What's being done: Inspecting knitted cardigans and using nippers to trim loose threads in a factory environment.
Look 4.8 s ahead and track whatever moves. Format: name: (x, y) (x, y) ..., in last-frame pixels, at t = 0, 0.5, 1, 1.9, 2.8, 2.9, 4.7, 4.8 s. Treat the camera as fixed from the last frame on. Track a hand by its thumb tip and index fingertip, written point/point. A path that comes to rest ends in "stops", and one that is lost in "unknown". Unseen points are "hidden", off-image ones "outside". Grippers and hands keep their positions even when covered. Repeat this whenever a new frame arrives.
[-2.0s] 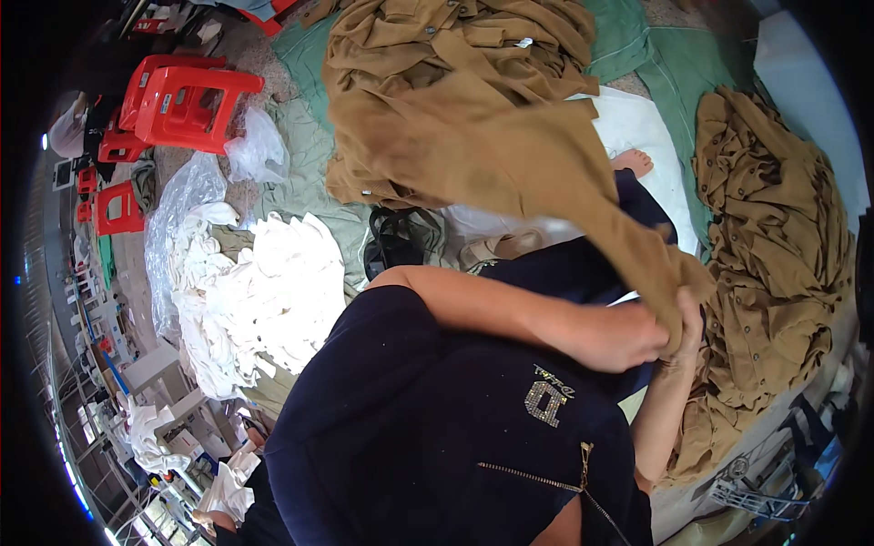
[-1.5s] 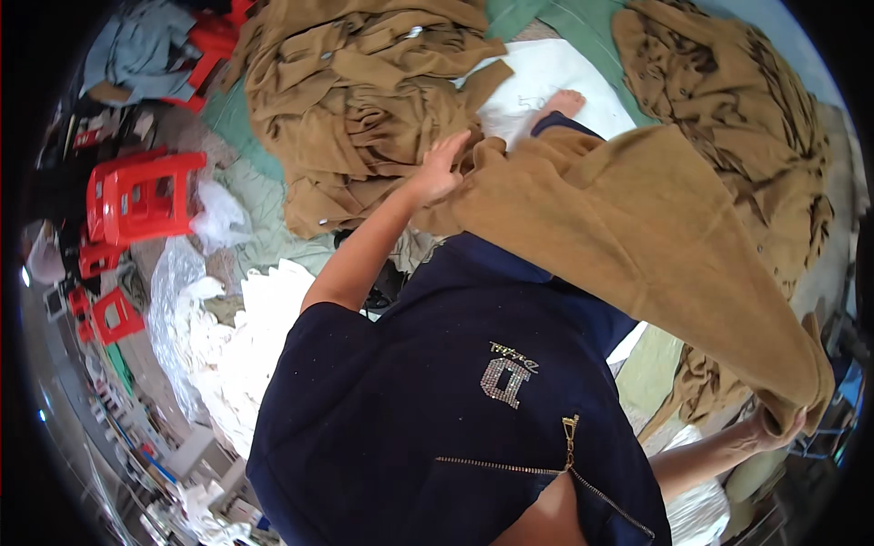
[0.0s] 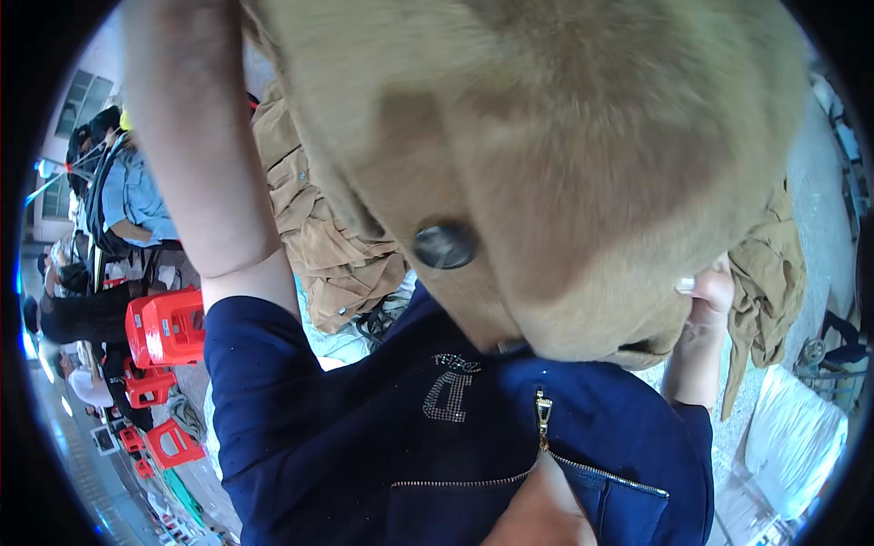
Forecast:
brown knitted cardigan: (533, 177) (550, 211) (536, 226) (543, 227) (533, 222) (536, 221) (530, 214) (530, 214)
black thread nippers: hidden (666, 222) (601, 186) (576, 178) (601, 184) (603, 183) (601, 215) (601, 215)
right hand: (682, 292)/(664, 207) (652, 222)/(663, 211) (596, 188)/(591, 184) (578, 187)/(586, 182) (595, 182)/(598, 176) (596, 182)/(599, 176) (581, 217)/(582, 211) (581, 218)/(582, 211)

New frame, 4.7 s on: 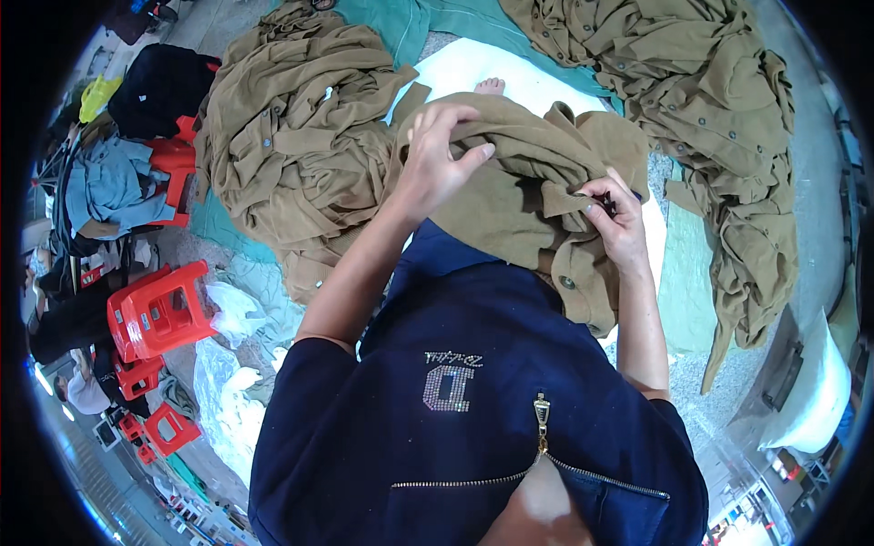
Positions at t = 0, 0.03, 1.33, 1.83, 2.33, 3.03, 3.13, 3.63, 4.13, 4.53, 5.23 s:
brown knitted cardigan: (526, 198) (526, 198) (535, 184) (532, 176) (527, 176) (526, 185) (525, 187) (527, 187) (536, 161) (531, 157) (533, 166)
black thread nippers: (606, 205) (606, 205) (572, 248) (543, 219) (553, 190) (567, 205) (578, 209) (550, 216) (546, 248) (538, 224) (566, 196)
left hand: (487, 151)/(478, 121) (484, 145)/(475, 116) (542, 172)/(546, 167) (520, 201)/(521, 178) (510, 193)/(499, 174) (443, 158)/(447, 147) (420, 165)/(421, 157) (409, 156)/(411, 152) (527, 189)/(526, 180) (520, 212)/(523, 178) (514, 185)/(517, 170)
right hand: (584, 205)/(585, 197) (584, 206)/(585, 198) (566, 215)/(567, 197) (538, 202)/(538, 177) (534, 185)/(546, 181) (566, 211)/(570, 196) (574, 211)/(581, 200) (558, 217)/(561, 206) (540, 215)/(543, 198) (532, 207)/(534, 177) (543, 192)/(556, 179)

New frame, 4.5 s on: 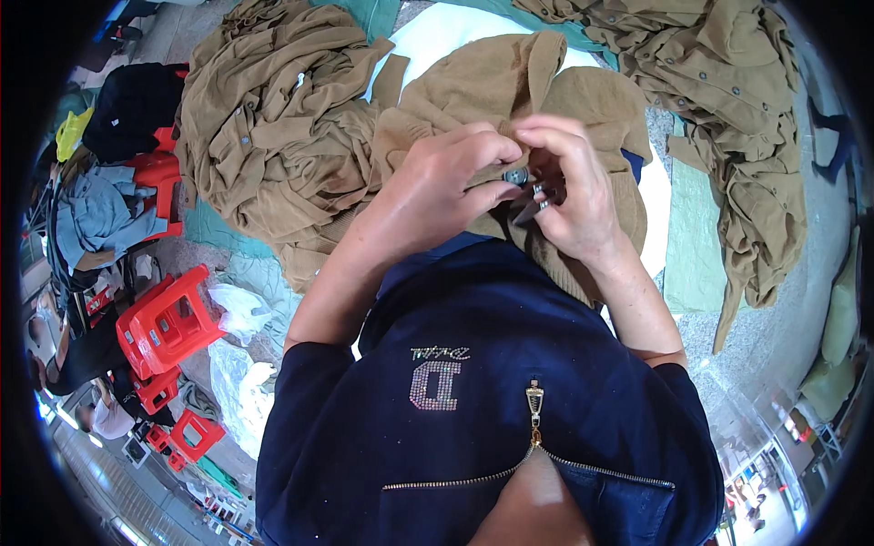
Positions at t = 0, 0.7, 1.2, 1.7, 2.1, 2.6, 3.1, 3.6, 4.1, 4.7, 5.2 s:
brown knitted cardigan: (519, 130) (523, 137) (514, 154) (505, 160) (554, 155) (560, 163) (550, 132) (553, 128) (540, 136) (537, 136) (526, 149)
black thread nippers: (533, 203) (563, 168) (527, 210) (617, 190) (685, 185) (639, 246) (593, 242) (593, 202) (576, 188) (589, 176) (579, 191)
left hand: (512, 191)/(512, 154) (504, 159)/(505, 144) (381, 185)/(381, 171) (340, 154)/(359, 150) (514, 123)/(513, 124) (556, 128)/(553, 124) (559, 150)/(565, 157) (538, 188)/(546, 148) (520, 185)/(522, 161) (531, 185)/(514, 161) (468, 153)/(454, 143)
right hand: (525, 183)/(524, 153) (537, 165)/(550, 150) (510, 219)/(541, 208) (619, 193)/(626, 178) (665, 174)/(666, 153) (632, 185)/(647, 178) (583, 198)/(590, 177) (559, 184)/(564, 152) (544, 188)/(546, 159) (561, 174)/(567, 166) (577, 194)/(585, 178)

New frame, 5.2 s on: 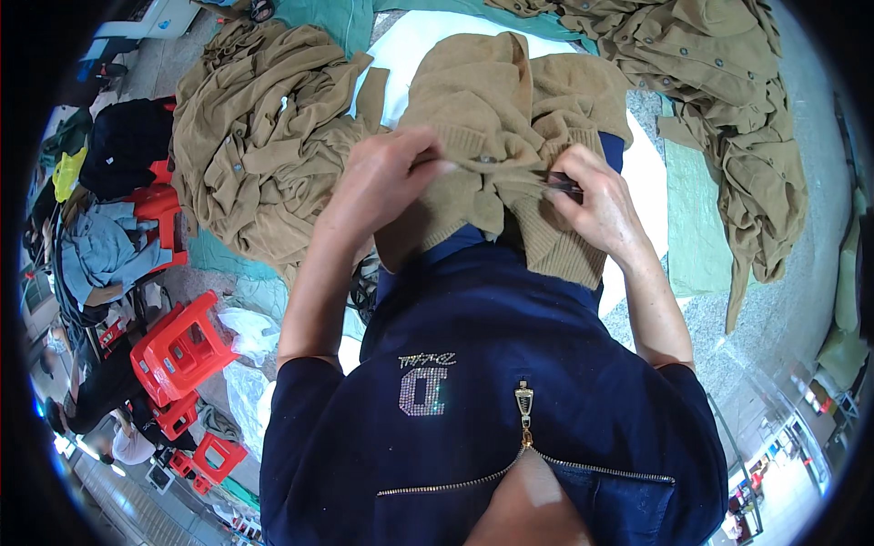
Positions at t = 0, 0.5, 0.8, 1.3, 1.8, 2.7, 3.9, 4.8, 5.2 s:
brown knitted cardigan: (503, 150) (500, 160) (504, 160) (503, 132) (502, 136) (509, 143) (501, 139) (503, 146) (493, 189)
black thread nippers: (563, 186) (593, 188) (589, 189) (580, 235) (553, 260) (561, 246) (542, 214) (546, 240) (613, 109)
left hand: (444, 161)/(429, 153) (389, 218)/(368, 203) (396, 192)/(387, 180) (515, 166)/(518, 159) (529, 170)/(522, 158) (515, 186)/(512, 180) (491, 216)/(479, 191) (468, 212)/(462, 215) (440, 312)/(432, 299)
right hand: (560, 189)/(566, 171) (580, 191)/(574, 173) (569, 194)/(571, 179) (544, 196)/(551, 183) (540, 223)/(534, 205) (554, 219)/(550, 202) (515, 210)/(523, 194) (521, 216)/(527, 196) (600, 104)/(603, 94)

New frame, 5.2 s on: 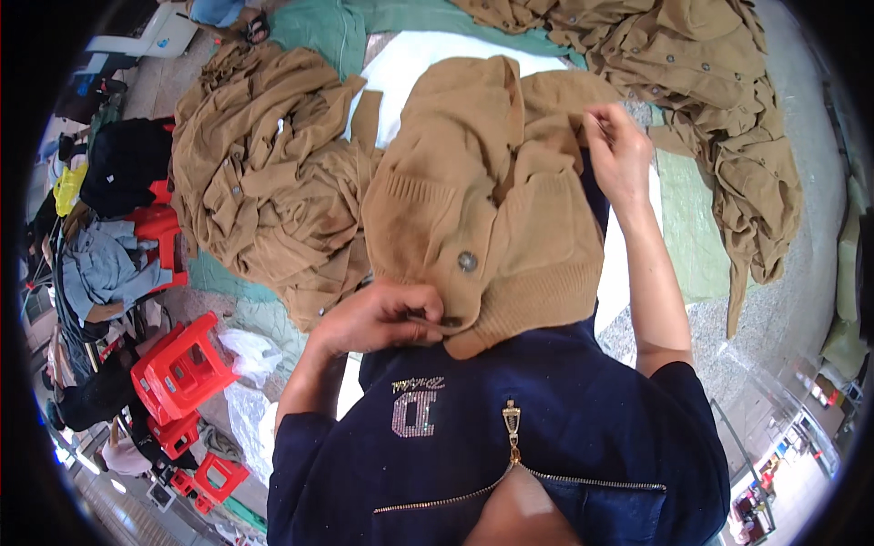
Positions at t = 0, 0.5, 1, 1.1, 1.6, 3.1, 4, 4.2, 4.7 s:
brown knitted cardigan: (485, 212) (507, 182) (498, 181) (500, 181) (495, 191) (707, 66) (679, 71) stops
black thread nippers: (601, 126) (589, 4) (618, 31) (624, 37) (477, 85) hidden (636, 75) stops
left hand: (436, 334)/(428, 321) (363, 253)/(363, 250) (386, 198)/(391, 199) (393, 200)/(398, 200) (390, 219)/(393, 218) (498, 63)/(499, 65) (619, 54)/(615, 57) stops
right hand: (588, 121)/(590, 111) (572, 6)/(566, 17) (735, 46)/(721, 44) (609, 44)/(607, 44) (469, 105)/(474, 109) unknown

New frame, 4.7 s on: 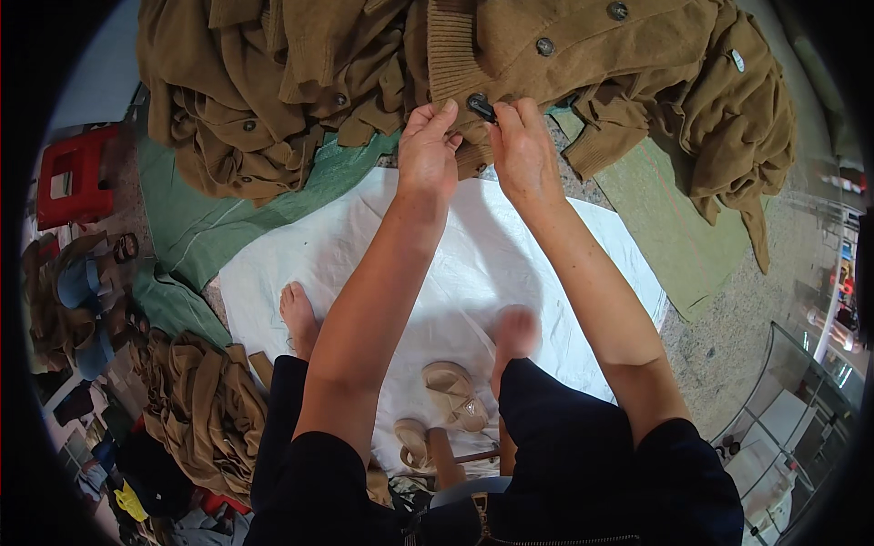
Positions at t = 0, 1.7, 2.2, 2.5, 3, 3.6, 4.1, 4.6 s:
brown knitted cardigan: (553, 41) outside stops
black thread nippers: (483, 111) (534, 330) (599, 247) (623, 212) (650, 168) (659, 135) (665, 111) (681, 167)
brown knitted cardigan: (737, 109) (637, 178) (557, 279) (514, 180) (553, 193) (539, 177) (538, 196) (540, 185)
brown knitted cardigan: hidden hidden (676, 138) (676, 138) (674, 142) (620, 261) (595, 284) (593, 286)
left hand: (450, 101)/(442, 104) (544, 235)/(563, 243) (385, 327)/(399, 319) (379, 249)/(416, 132) (489, 266)/(491, 245) (519, 271)/(486, 211) (521, 274)/(509, 231) (523, 272)/(505, 228)
right hand: (491, 128)/(497, 107) (523, 347)/(512, 359) (627, 230)/(617, 227) (640, 168)/(659, 169) (637, 165)/(642, 163) (519, 322)/(511, 315) (656, 117)/(654, 103) (690, 143)/(685, 137)

